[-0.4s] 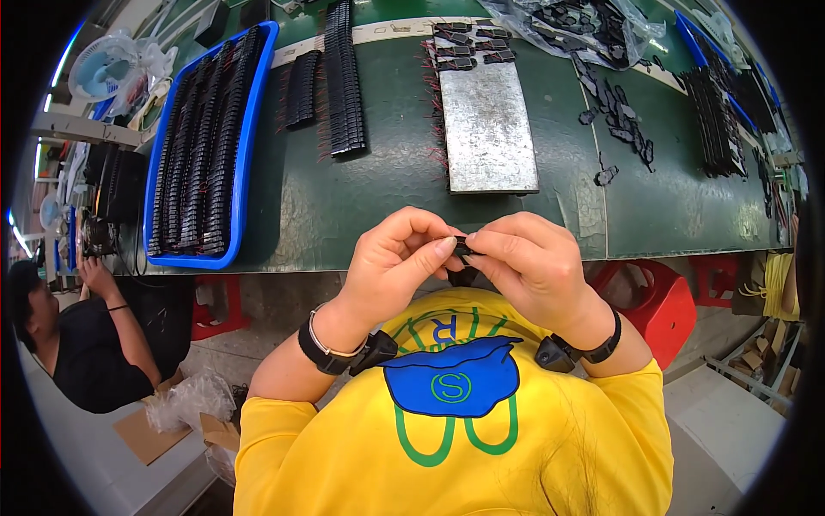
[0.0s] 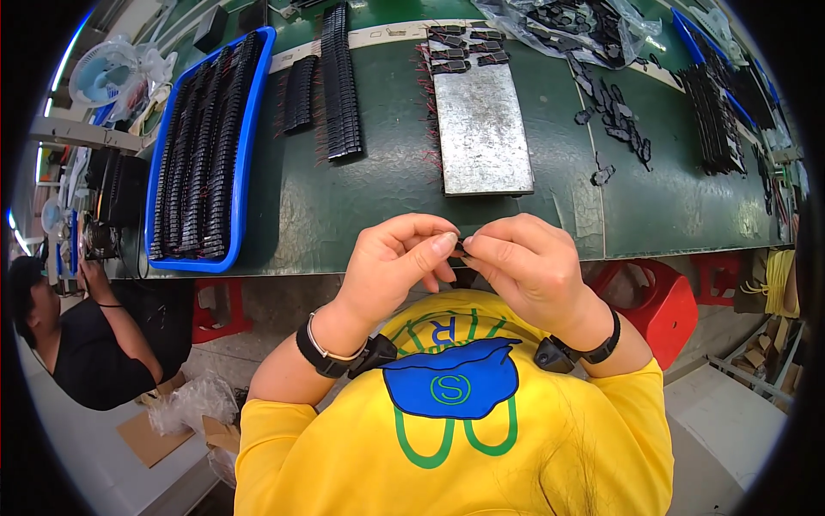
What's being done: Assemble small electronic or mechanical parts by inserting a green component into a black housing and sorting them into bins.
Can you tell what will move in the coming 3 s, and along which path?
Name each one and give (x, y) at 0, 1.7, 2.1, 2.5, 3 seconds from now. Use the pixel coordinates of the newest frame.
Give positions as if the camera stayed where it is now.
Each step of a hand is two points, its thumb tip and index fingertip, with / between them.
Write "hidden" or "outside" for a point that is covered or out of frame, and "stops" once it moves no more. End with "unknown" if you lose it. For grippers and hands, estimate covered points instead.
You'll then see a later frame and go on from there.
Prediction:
small flat black cover piece: (603, 174) (629, 183) (628, 185) (622, 219) (472, 259)
right hand: (479, 259)/(475, 245) (635, 191)/(639, 184) (630, 196)/(635, 183) (617, 231)/(625, 210) (491, 273)/(485, 247)

